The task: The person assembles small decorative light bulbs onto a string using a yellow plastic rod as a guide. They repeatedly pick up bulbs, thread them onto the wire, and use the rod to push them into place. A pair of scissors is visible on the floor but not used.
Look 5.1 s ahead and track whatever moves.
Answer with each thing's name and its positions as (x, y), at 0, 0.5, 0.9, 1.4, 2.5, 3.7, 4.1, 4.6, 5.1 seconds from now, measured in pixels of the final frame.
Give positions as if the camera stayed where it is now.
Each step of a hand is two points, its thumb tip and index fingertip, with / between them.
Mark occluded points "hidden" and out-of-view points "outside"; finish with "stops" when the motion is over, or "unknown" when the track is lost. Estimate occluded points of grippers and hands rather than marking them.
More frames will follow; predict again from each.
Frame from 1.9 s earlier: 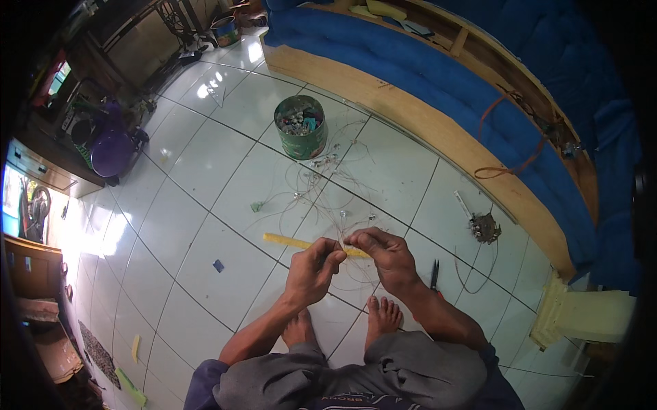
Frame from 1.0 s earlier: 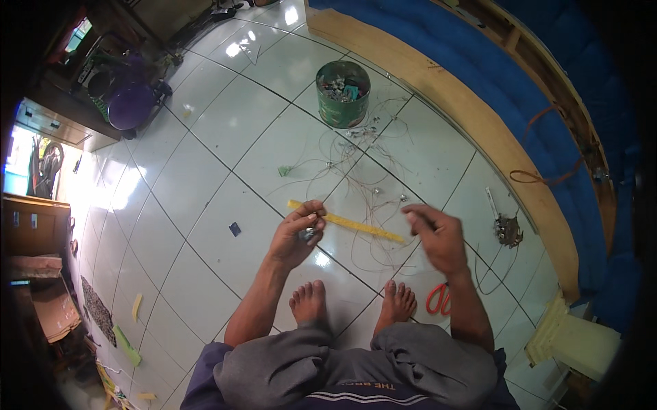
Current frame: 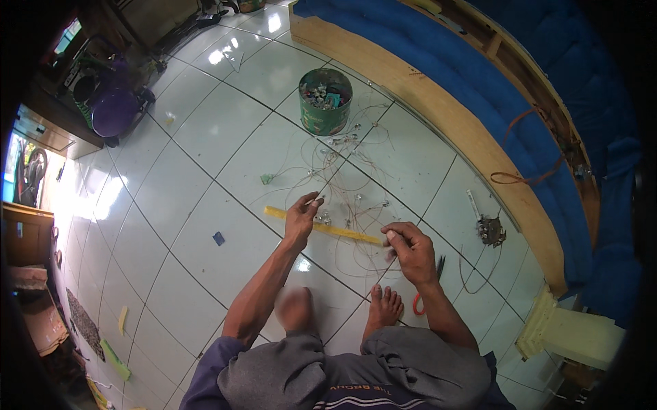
thin brown string: (383, 235) (369, 233) (369, 231) (371, 235) (376, 235) (354, 240) (361, 234) (362, 234) (358, 242)
small shiny silver bulb: (316, 201) (337, 214) (345, 217) (333, 216) (327, 215) (343, 241) hidden hidden hidden
left hand: (319, 200)/(317, 198) (330, 211)/(332, 208) (331, 215)/(332, 208) (332, 223)/(324, 202) (328, 223)/(321, 202) (344, 241)/(339, 199) (366, 248)/(369, 217) (355, 238)/(353, 231) (349, 245)/(346, 241)
right hand: (390, 233)/(384, 229) (376, 232)/(370, 228) (376, 235)/(373, 230) (377, 239)/(377, 234) (382, 239)/(384, 234) (363, 235)/(364, 230) (363, 237)/(361, 234) (367, 234)/(367, 234) (366, 243)/(365, 241)

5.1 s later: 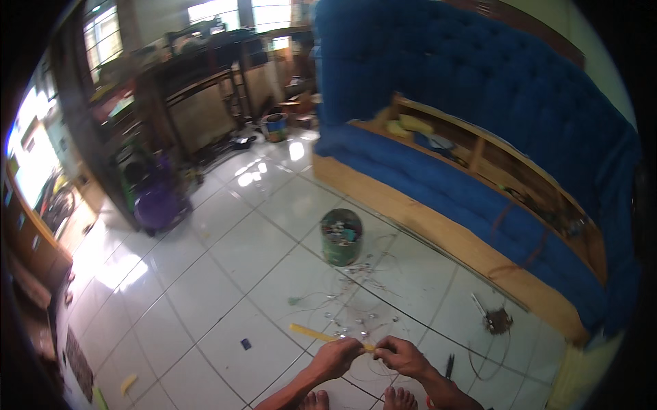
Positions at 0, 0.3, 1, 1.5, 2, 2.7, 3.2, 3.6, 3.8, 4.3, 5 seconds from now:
thin brown string: (371, 350) (367, 346) (374, 346) (369, 344) (368, 345) (366, 352) (364, 341) (350, 348) (356, 351) (344, 312) hidden
small shiny silver bulb: hidden (357, 350) (361, 345) (364, 342) (364, 343) hidden hidden hidden hidden (328, 297) (323, 292)
left hand: (363, 352)/(360, 350) (354, 339)/(360, 347) (368, 352)/(372, 345) (365, 346)/(367, 345) (367, 349)/(364, 343) (362, 355)/(362, 348) (308, 334)/(311, 329) (346, 351)/(343, 352) (343, 350)/(341, 350) (329, 314)/(325, 305) (336, 342)/(332, 337)
right hand: (377, 350)/(377, 349) (373, 347)/(375, 344) (376, 347)/(380, 344) (372, 349)/(376, 343) (374, 351)/(375, 346) (371, 356)/(373, 350) (423, 340)/(421, 352) (358, 358)/(354, 346) (370, 356)/(368, 352) (406, 340)/(410, 328) (417, 344)/(421, 339)

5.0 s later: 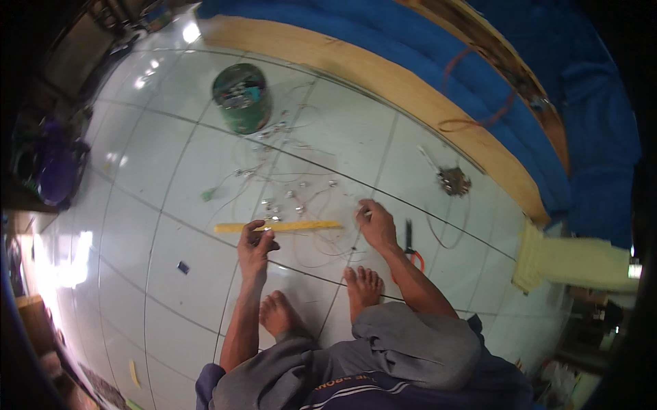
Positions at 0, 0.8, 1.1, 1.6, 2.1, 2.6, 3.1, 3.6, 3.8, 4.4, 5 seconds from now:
thin brown string: (358, 208) (331, 209) (326, 207) (354, 221) (315, 172) (291, 221) (288, 231) (291, 231) (290, 232) (299, 231) (302, 222)
small shiny silver bulb: (263, 229) (319, 211) (297, 210) (288, 212) (276, 214) (262, 216) (273, 223) (276, 224) (278, 225) (291, 230) (299, 225)
thin brown string: hidden (335, 207) (330, 206) (292, 220) (250, 235) (209, 249) stops
left hand: (269, 230)/(265, 225) (323, 212)/(321, 207) (293, 217)/(293, 219) (164, 285)/(164, 290) (182, 259)/(173, 242) (256, 218)/(260, 211) (262, 225)/(268, 214) (267, 228)/(271, 215) (273, 232)/(275, 215) (292, 233)/(277, 208) (305, 233)/(305, 224)
right hand: (365, 211)/(368, 203) (329, 211)/(330, 208) (376, 192)/(375, 189) (553, 165)/(552, 169) (469, 135)/(471, 119) (295, 227)/(298, 223) (293, 231)/(297, 229) (295, 233)/(301, 229) (294, 232)/(298, 228) (295, 231)/(292, 218) (306, 220)/(304, 221)

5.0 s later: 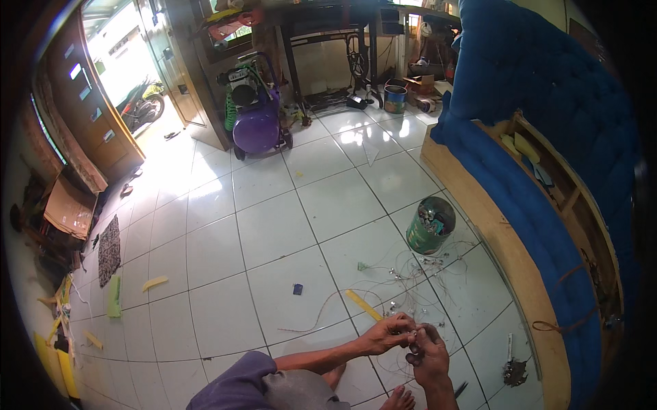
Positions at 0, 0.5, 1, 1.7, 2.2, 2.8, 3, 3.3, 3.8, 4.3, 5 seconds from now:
thin brown string: (417, 330) (420, 332) (418, 337) (406, 333) (415, 335) (413, 332) (406, 335) (407, 335) (407, 333) (406, 339) (430, 331)
left hand: (413, 338)/(415, 333) (414, 334)/(420, 334) (406, 338)/(415, 331) (397, 321)/(400, 325) (412, 336)/(416, 334) (402, 327)/(402, 332) (405, 330)/(405, 334) (405, 330)/(404, 329) (403, 333)/(401, 339) (406, 336)/(403, 340) (382, 306)/(378, 314)
right hand: (423, 330)/(421, 330) (421, 336)/(420, 334) (426, 337)/(423, 338) (408, 343)/(411, 338) (417, 340)/(416, 338) (421, 340)/(427, 333) (408, 341)/(412, 335) (409, 341)/(413, 339) (410, 339)/(415, 331) (406, 342)/(407, 349) (481, 346)/(488, 352)

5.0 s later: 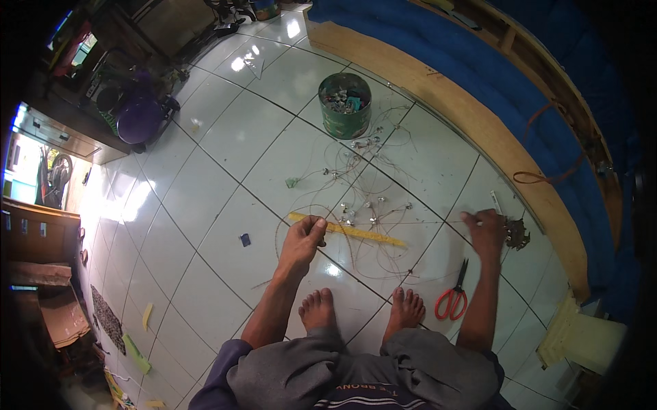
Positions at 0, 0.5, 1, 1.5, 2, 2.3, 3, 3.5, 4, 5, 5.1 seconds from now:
thin brown string: (395, 222) (352, 239) (368, 243) (366, 222) hidden hidden hidden hidden hidden hidden hidden
thin brown string: (277, 229) (277, 229) (277, 229) (278, 227) (261, 219) (184, 221) (376, 257) (387, 246) (377, 229) (377, 250) (382, 251)
left hand: (325, 219)/(328, 229) (353, 238)/(354, 246) (349, 234)/(348, 236) (329, 218)/(330, 207) (258, 222)/(256, 222) (194, 223)/(193, 221) (368, 252)/(366, 257) (217, 226)/(224, 227) (344, 223)/(344, 226) (358, 264)/(355, 270) (352, 267)/(349, 273)
right hand: (463, 218)/(474, 222) (362, 254)/(359, 238) (392, 250)/(393, 246) (416, 244)/(424, 224) (376, 260)/(375, 252) (383, 264)/(383, 255) (385, 253)/(385, 256) (541, 244)/(540, 241) (430, 233)/(433, 212) (427, 227)/(416, 224) (447, 223)/(437, 220)

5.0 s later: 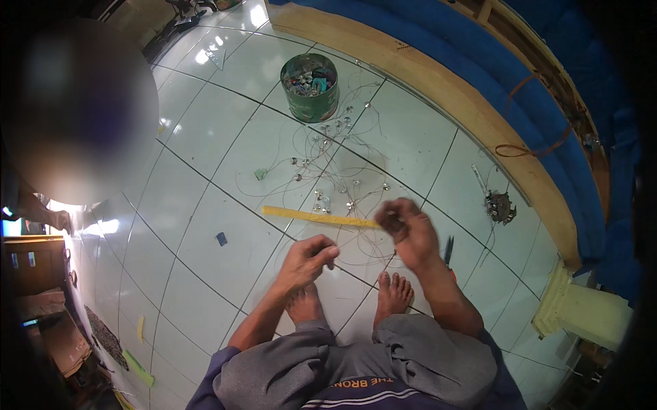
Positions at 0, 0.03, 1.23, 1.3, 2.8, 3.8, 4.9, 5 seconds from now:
thin brown string: (355, 235) (361, 235) (390, 216) (389, 216) (380, 224) (360, 230) (343, 232) (346, 233)
small shiny silver bulb: (326, 200) (326, 200) (317, 192) (317, 194) (342, 214) (353, 228) hidden hidden
left hand: (336, 250)/(335, 256) (331, 254)/(328, 260) (324, 197)/(322, 196) (324, 199)/(321, 196) (351, 223)/(345, 209) (362, 231)/(361, 228) (346, 238)/(348, 230) (346, 238)/(348, 230)
right hand: (406, 205)/(394, 203) (428, 200)/(417, 197) (399, 215)/(399, 213) (394, 217)/(395, 216) (388, 226)/(392, 222) (363, 234)/(369, 224) (348, 248)/(350, 208) (343, 252)/(348, 213)

